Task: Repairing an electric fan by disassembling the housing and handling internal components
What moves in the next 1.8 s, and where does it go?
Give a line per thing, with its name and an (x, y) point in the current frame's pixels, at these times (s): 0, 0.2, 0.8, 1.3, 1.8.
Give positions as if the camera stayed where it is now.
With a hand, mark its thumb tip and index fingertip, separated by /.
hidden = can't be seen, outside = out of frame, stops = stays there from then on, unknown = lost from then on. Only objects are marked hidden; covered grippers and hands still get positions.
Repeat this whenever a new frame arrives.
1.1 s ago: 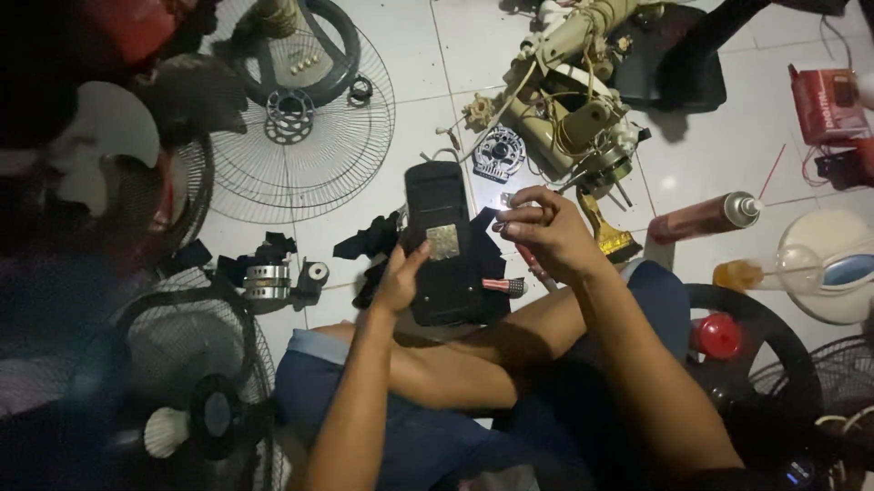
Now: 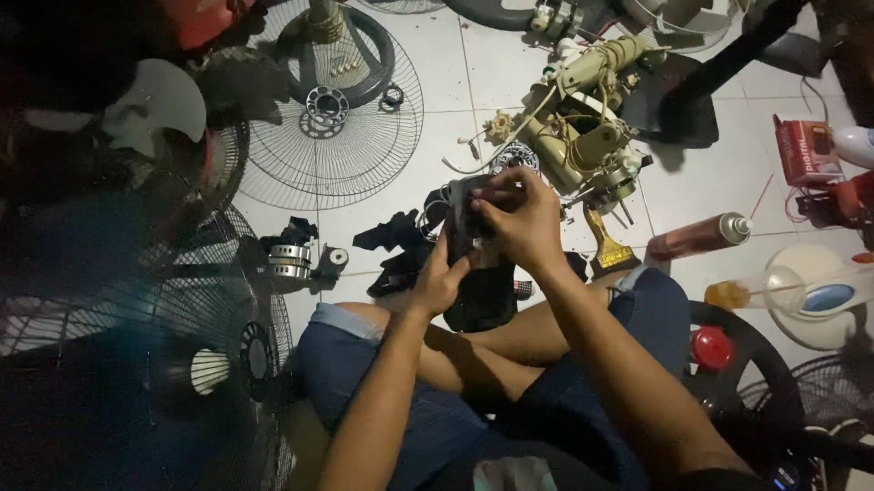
right hand: (465, 207)/(484, 185) (471, 205)/(493, 186) (472, 196)/(511, 187) (473, 197)/(510, 189) (477, 203)/(503, 195)

